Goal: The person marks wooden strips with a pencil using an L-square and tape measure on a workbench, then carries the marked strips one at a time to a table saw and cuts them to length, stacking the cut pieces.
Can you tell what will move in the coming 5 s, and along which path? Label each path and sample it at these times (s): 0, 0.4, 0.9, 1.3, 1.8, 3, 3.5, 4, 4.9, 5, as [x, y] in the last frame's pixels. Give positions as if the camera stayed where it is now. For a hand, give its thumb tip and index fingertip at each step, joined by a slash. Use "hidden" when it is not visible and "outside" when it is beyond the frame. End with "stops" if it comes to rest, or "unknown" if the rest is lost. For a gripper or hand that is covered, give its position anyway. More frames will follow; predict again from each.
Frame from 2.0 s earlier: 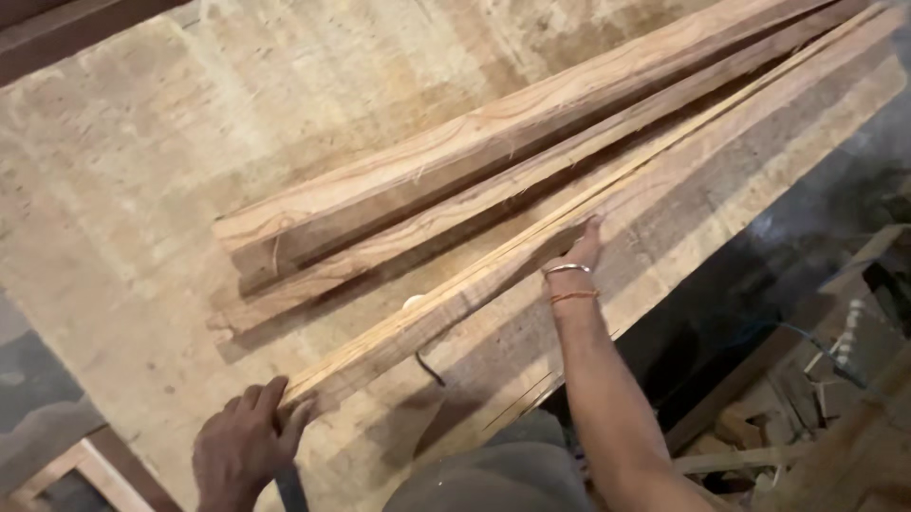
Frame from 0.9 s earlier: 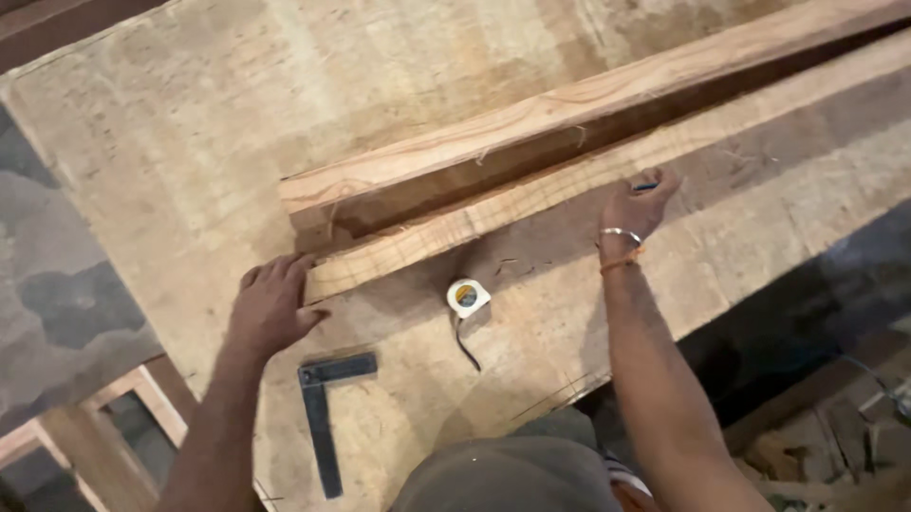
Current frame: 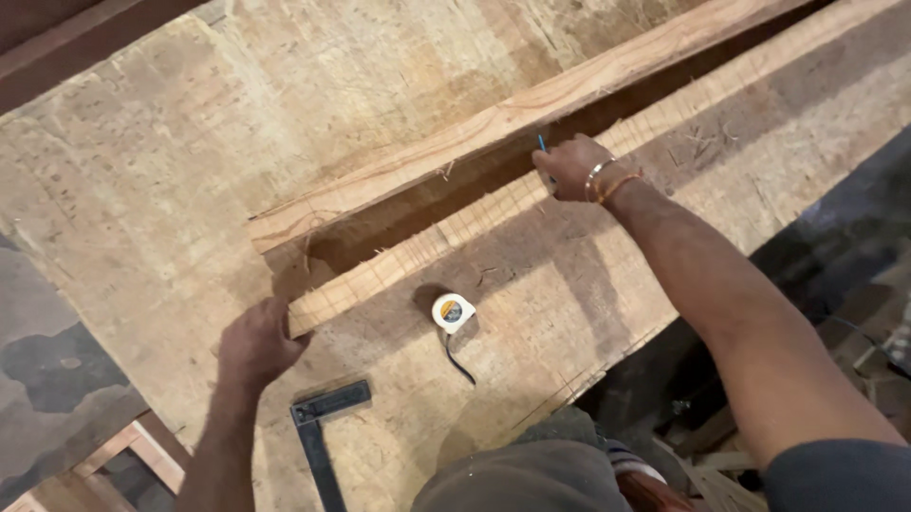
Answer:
bundle of pale saw-marked wooden strips: [619, 142] [591, 154] [592, 144] [592, 144] [592, 144] [592, 144] [616, 131] [637, 133] [832, 111] [896, 81]
blue pencil: [545, 154] [547, 165] [482, 324] [471, 423] [559, 417] [623, 244] [629, 243] stops
left hand: [313, 331]/[289, 313] [313, 332]/[291, 293] [436, 419]/[423, 394] [459, 448]/[464, 432] [534, 444]/[532, 438] [629, 259]/[615, 268] [659, 198]/[655, 211] [685, 136]/[684, 141] [907, 89]/[882, 94] outside
right hand: [559, 191]/[550, 168] [539, 191]/[531, 160] [479, 318]/[469, 327] [473, 411]/[468, 406] [548, 427]/[543, 413] [646, 250]/[644, 234] [678, 126]/[656, 83] [680, 115]/[679, 102] outside outside

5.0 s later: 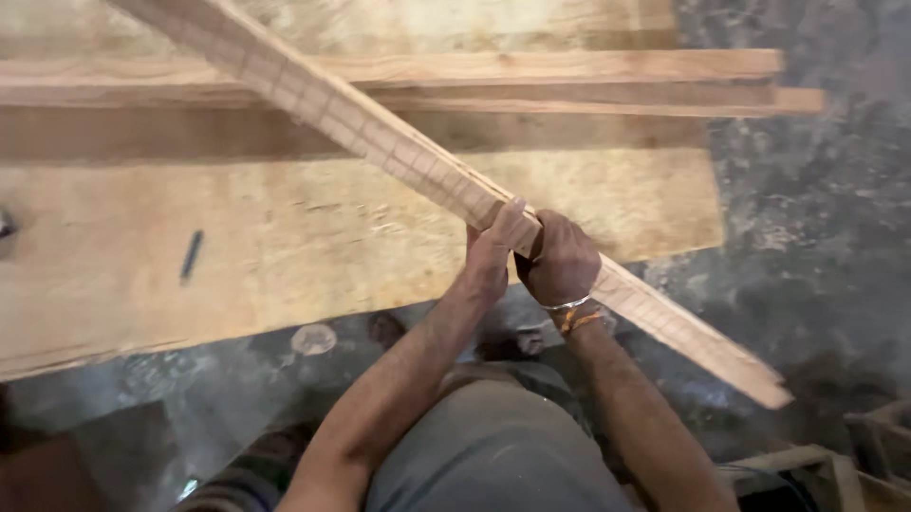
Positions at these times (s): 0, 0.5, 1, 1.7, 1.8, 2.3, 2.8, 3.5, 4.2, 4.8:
bundle of pale saw-marked wooden strips: [477, 205] [829, 164] outside outside outside outside outside outside outside outside
left hand: [516, 206]/[513, 203] [852, 227]/[822, 178] outside outside outside outside outside outside outside outside
right hand: [520, 243]/[536, 214] [851, 176]/[836, 152] outside outside outside outside outside outside outside outside

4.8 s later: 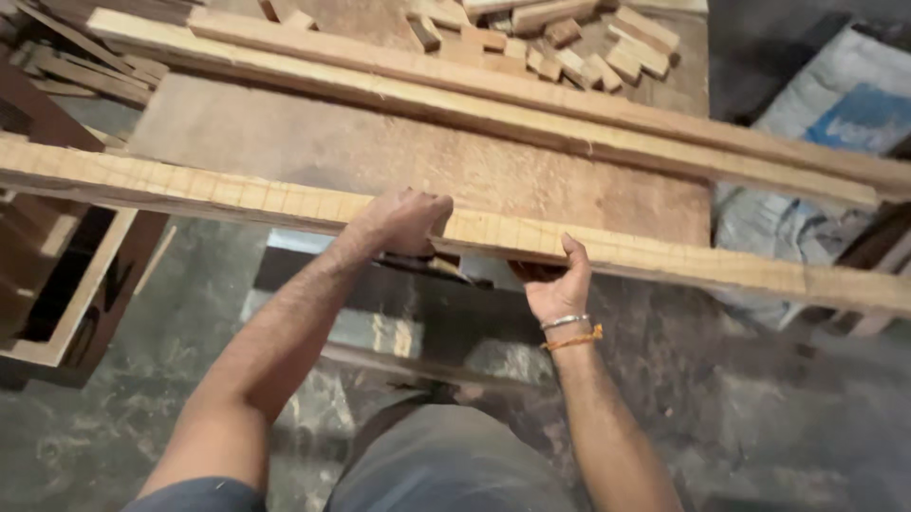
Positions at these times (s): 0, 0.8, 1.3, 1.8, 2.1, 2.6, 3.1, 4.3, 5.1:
bundle of pale saw-marked wooden strips: [477, 232] [463, 135] [482, 129] [560, 152] stops
left hand: [428, 247]/[439, 219] [452, 165]/[468, 121] [447, 161]/[463, 131] [562, 403]/[581, 394] outside outside outside outside outside
right hand: [568, 237]/[548, 229] [550, 164]/[534, 199] [526, 170]/[517, 178] [603, 407]/[607, 403] outside outside outside outside outside

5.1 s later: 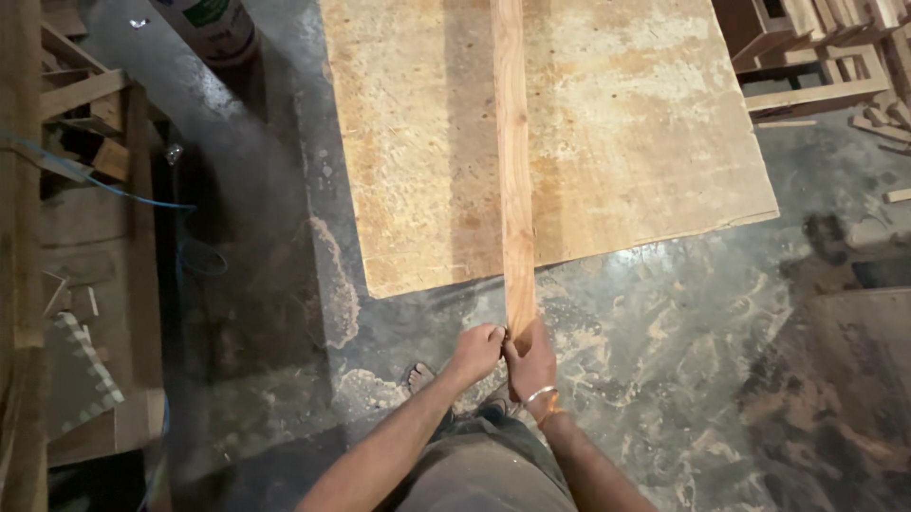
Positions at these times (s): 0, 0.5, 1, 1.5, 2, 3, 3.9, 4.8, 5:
bundle of wavy-grained wooden strips: [510, 85] [507, 63] [513, 35] [521, 1] [532, 45] [536, 134] [531, 136] [528, 209] [549, 229]
left hand: [501, 329]/[502, 338] [510, 330]/[500, 334] [513, 327]/[501, 329] [515, 254]/[505, 260] [535, 334]/[528, 328] [548, 238]/[584, 222] [531, 192]/[554, 181] [543, 268]/[555, 267] [566, 292]/[574, 290]
right hand: [506, 338]/[524, 329] [505, 332]/[525, 316] [507, 330]/[529, 323] [515, 265]/[537, 265] [550, 381]/[572, 368] [554, 327]/[581, 311] [544, 289]/[572, 285] [549, 356]/[573, 345] [570, 381]/[588, 367]

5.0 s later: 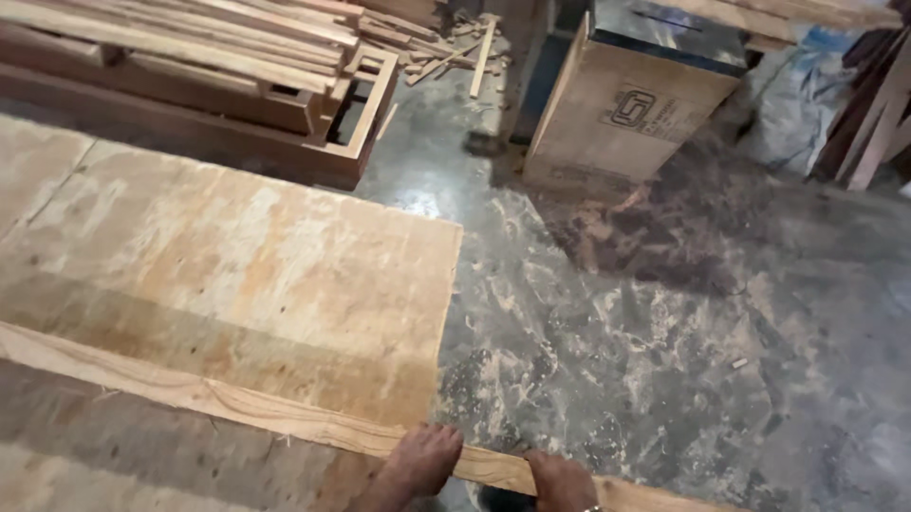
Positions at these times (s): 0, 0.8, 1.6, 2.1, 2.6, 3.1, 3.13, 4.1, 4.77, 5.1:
bundle of wavy-grained wooden strips: [377, 438] [504, 269] [560, 60] outside outside outside outside [628, 0] outside outside
left hand: [448, 459]/[450, 451] [557, 302]/[558, 294] [536, 86]/[557, 92] outside outside [502, 0]/outside [501, 4]/outside [512, 10]/[521, 0] outside outside
right hand: [532, 485]/[525, 458] [559, 311]/[546, 299] [558, 77]/[578, 63] [594, 24]/[607, 26] outside outside outside outside/[632, 18] outside outside

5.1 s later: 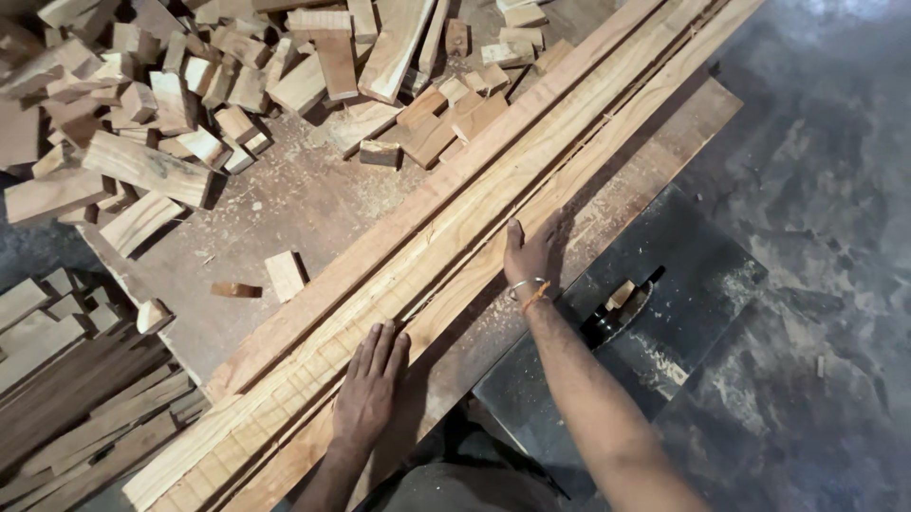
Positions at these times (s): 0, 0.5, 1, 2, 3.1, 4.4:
bundle of wavy-grained wooden strips: [481, 273] [603, 162] stops
left hand: [387, 374]/[400, 332] [406, 422]/[416, 384] outside/[505, 511] [780, 492]/[767, 478] [830, 215]/[812, 207] outside
right hand: [512, 221]/[566, 209] [435, 383]/[456, 365] [512, 504]/[520, 483] [784, 474]/[774, 461] [841, 166]/[828, 163] outside

